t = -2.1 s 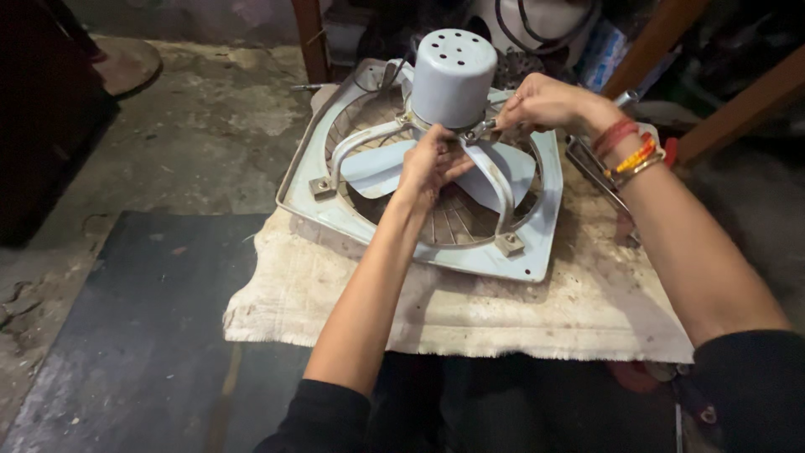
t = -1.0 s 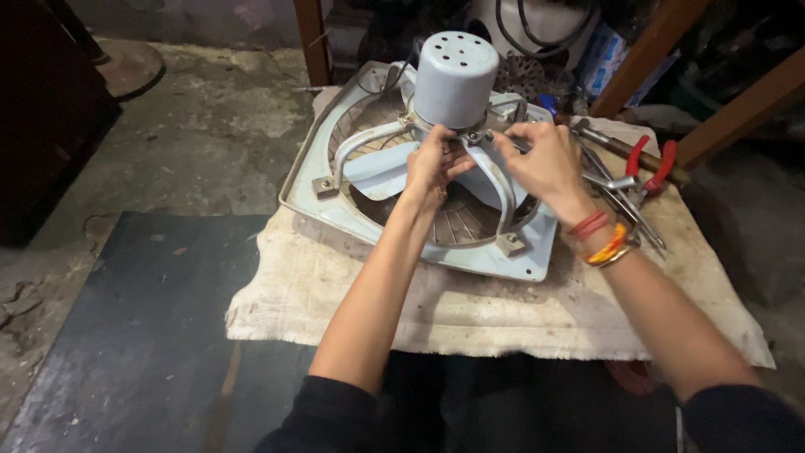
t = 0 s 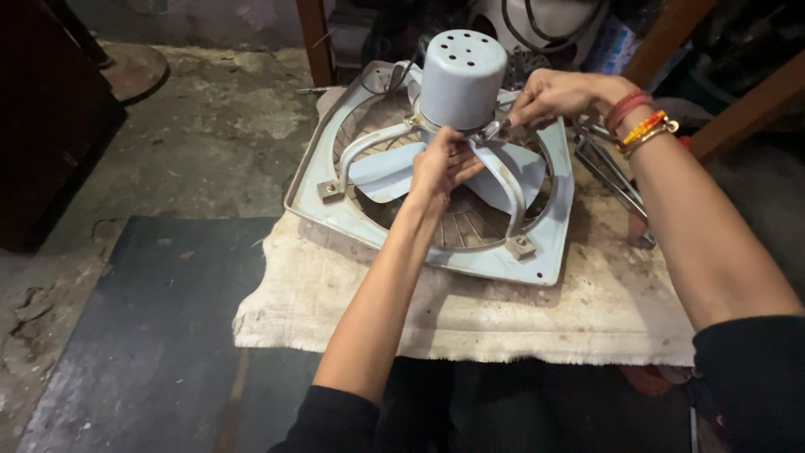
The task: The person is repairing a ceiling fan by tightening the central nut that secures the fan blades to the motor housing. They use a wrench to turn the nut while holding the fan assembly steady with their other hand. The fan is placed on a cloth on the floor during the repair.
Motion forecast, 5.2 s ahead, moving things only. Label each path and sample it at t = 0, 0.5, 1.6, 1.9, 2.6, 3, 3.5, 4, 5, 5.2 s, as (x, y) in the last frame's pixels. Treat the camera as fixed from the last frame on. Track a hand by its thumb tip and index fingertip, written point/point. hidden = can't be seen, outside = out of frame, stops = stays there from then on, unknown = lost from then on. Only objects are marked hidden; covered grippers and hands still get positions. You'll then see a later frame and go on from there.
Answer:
silver offset ring wrench: (543, 106) (532, 100) (562, 130) (566, 144) (586, 102) (552, 96) (527, 106) (560, 109) (632, 146) (634, 213)
left hand: (456, 134)/(469, 146) (453, 131)/(467, 143) (452, 128)/(464, 136) (451, 128)/(463, 136) (454, 130)/(462, 142) (455, 131)/(469, 146) (458, 131)/(468, 146) (456, 130)/(469, 143) (455, 144)/(465, 159) (392, 139)/(400, 142)
right hand: (500, 128)/(510, 138) (500, 115)/(510, 127) (503, 126)/(505, 120) (499, 132)/(508, 125) (520, 108)/(521, 99) (496, 118)/(496, 121) (502, 119)/(517, 133) (495, 122)/(496, 127) (611, 135)/(607, 121) (614, 182)/(627, 182)

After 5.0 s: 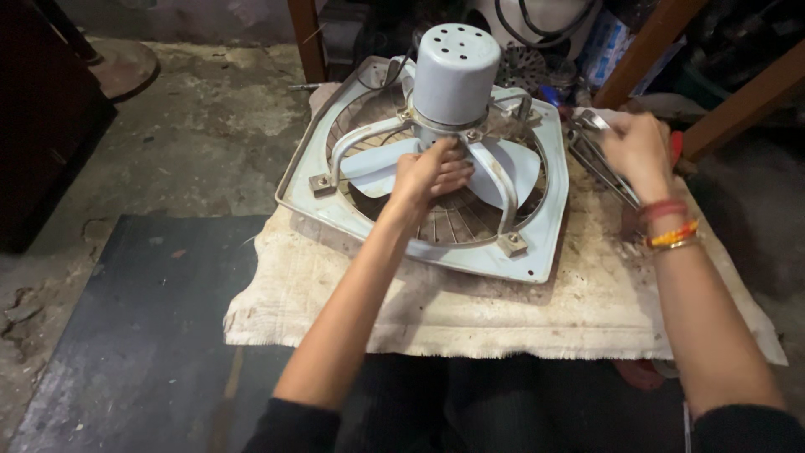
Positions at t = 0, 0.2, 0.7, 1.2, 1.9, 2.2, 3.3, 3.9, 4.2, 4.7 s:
pale blue metal exhaust fan: (434, 155) (432, 154) (434, 154) (435, 151) (460, 144) (462, 156) (453, 150) (450, 149) (454, 149) (459, 148)
silver offset ring wrench: (625, 141) (628, 208) (621, 233) (621, 233) (621, 233) (621, 233) (633, 230) (718, 181) (596, 134) (559, 124)
left hand: (450, 141)/(460, 156) (386, 135)/(394, 139) (347, 139)/(312, 130) (335, 137)/(311, 134) (373, 217)/(351, 220) (386, 236)/(366, 237) (440, 155)/(446, 151) (444, 162)/(444, 145) (449, 162)/(460, 149) (457, 162)/(466, 151)
right hand: (606, 130)/(601, 116) (609, 178)/(622, 177) (547, 174)/(538, 178) (545, 181)/(536, 180) (551, 103)/(542, 82) (534, 114)/(523, 96) (598, 217)/(600, 207) (709, 186)/(698, 170) (576, 143)/(549, 122) (542, 138)/(508, 127)

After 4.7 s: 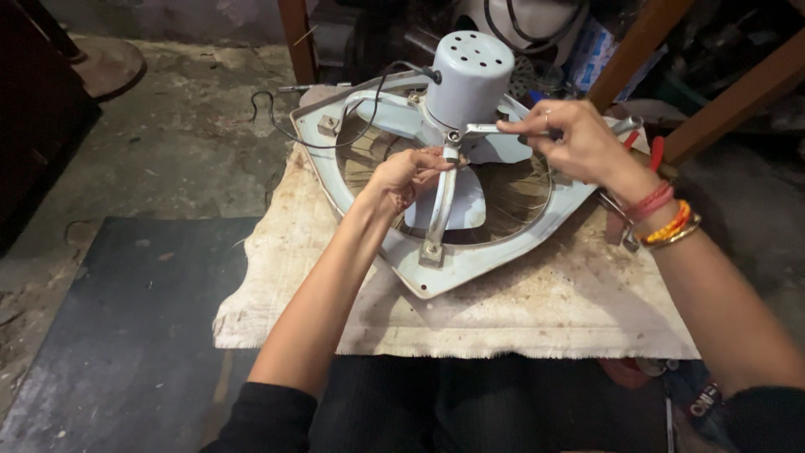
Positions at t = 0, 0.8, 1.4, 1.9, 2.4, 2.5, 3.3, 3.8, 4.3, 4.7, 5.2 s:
silver offset ring wrench: (547, 130) (549, 133) (533, 170) (547, 108) (536, 110) (539, 117) (538, 169) (502, 184) (529, 156) (546, 118) (526, 106)
right hand: (530, 142)/(497, 131) (527, 146)/(498, 126) (519, 163)/(495, 132) (537, 121)/(507, 105) (529, 124)/(500, 111) (530, 128)/(500, 115) (517, 158)/(492, 130) (496, 186)/(480, 146) (523, 150)/(509, 124) (535, 127)/(503, 111) (534, 113)/(500, 108)

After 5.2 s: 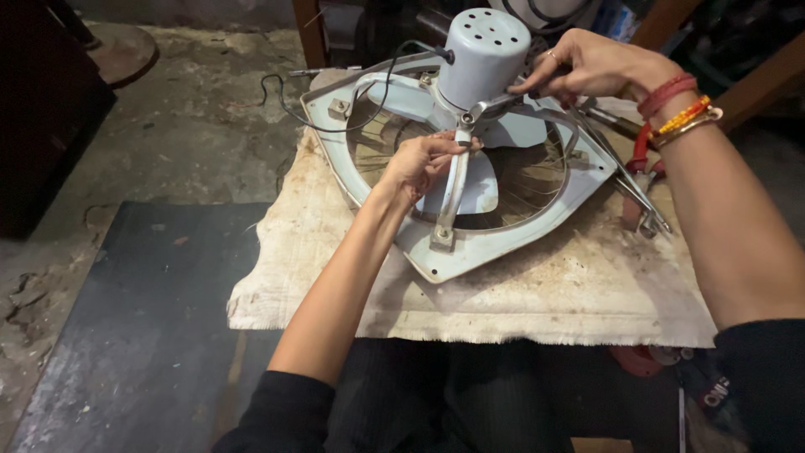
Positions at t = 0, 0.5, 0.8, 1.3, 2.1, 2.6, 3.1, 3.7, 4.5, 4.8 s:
silver offset ring wrench: (541, 88) (544, 94) (550, 104) (550, 145) (527, 153) (482, 168) (406, 161) (389, 87) (388, 89) (388, 94)
left hand: (458, 148)/(467, 138) (459, 145)/(471, 134) (453, 147)/(464, 134) (452, 146)/(464, 135) (454, 148)/(466, 136) (457, 140)/(468, 135) (449, 149)/(457, 143) stops
right hand: (549, 97)/(513, 93) (541, 107)/(514, 95) (542, 116)/(515, 104) (527, 151)/(501, 133) (508, 147)/(498, 115) (459, 172)/(472, 139) (375, 205)/(364, 198) (340, 74)/(340, 50) (349, 76)/(343, 64) (368, 90)/(347, 71)

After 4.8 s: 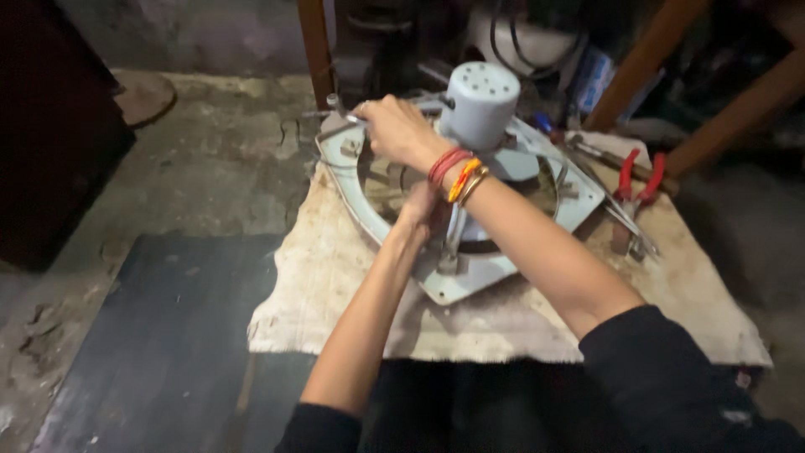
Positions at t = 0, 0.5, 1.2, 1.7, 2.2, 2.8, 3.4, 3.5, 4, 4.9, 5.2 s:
silver offset ring wrench: (390, 132) (394, 124) (390, 109) (556, 131) (537, 137) (523, 128) (523, 133) (525, 138) (522, 125) (526, 129) (536, 142)
left hand: (448, 170)/(450, 179) (443, 160)/(442, 178) (455, 170)/(461, 163) (455, 174)/(467, 163) (454, 175)/(464, 164) (453, 172)/(466, 161) (455, 169)/(463, 163) (454, 169)/(460, 166) (447, 150)/(461, 171) (454, 148)/(456, 159) (447, 147)/(457, 157)
right hand: (371, 129)/(352, 112) (406, 129)/(400, 125) (404, 105)/(384, 96) (533, 135)/(521, 123) (531, 136)/(515, 132) (511, 113)/(498, 112) (521, 120)/(509, 121) (521, 128)/(512, 130) (513, 114)/(511, 119) (503, 137)/(497, 128) (507, 146)/(506, 136)

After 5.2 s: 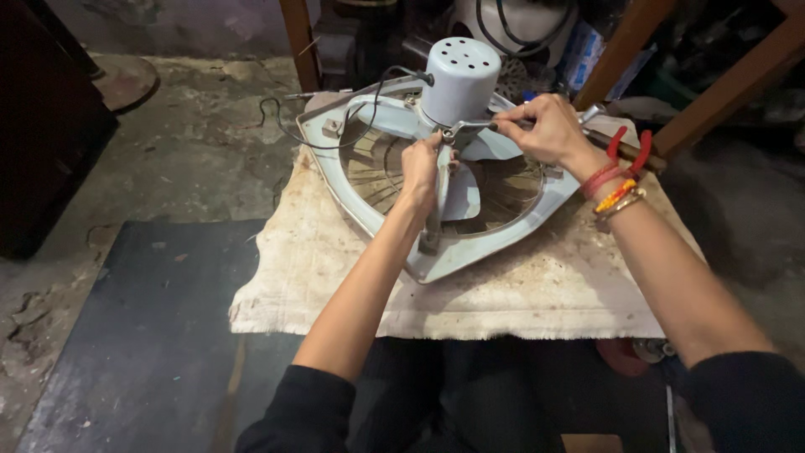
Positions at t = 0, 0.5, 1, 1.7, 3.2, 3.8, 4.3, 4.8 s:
silver offset ring wrench: (526, 122) (529, 144) (526, 152) (538, 136) (513, 107) (528, 121) (528, 150) (523, 162)
right hand: (497, 127)/(496, 116) (496, 136)/(498, 126) (494, 141)/(500, 135) (500, 131)/(501, 124) (496, 115)/(505, 126) (497, 124)/(499, 127) (494, 141)/(499, 136) (487, 145)/(502, 144)

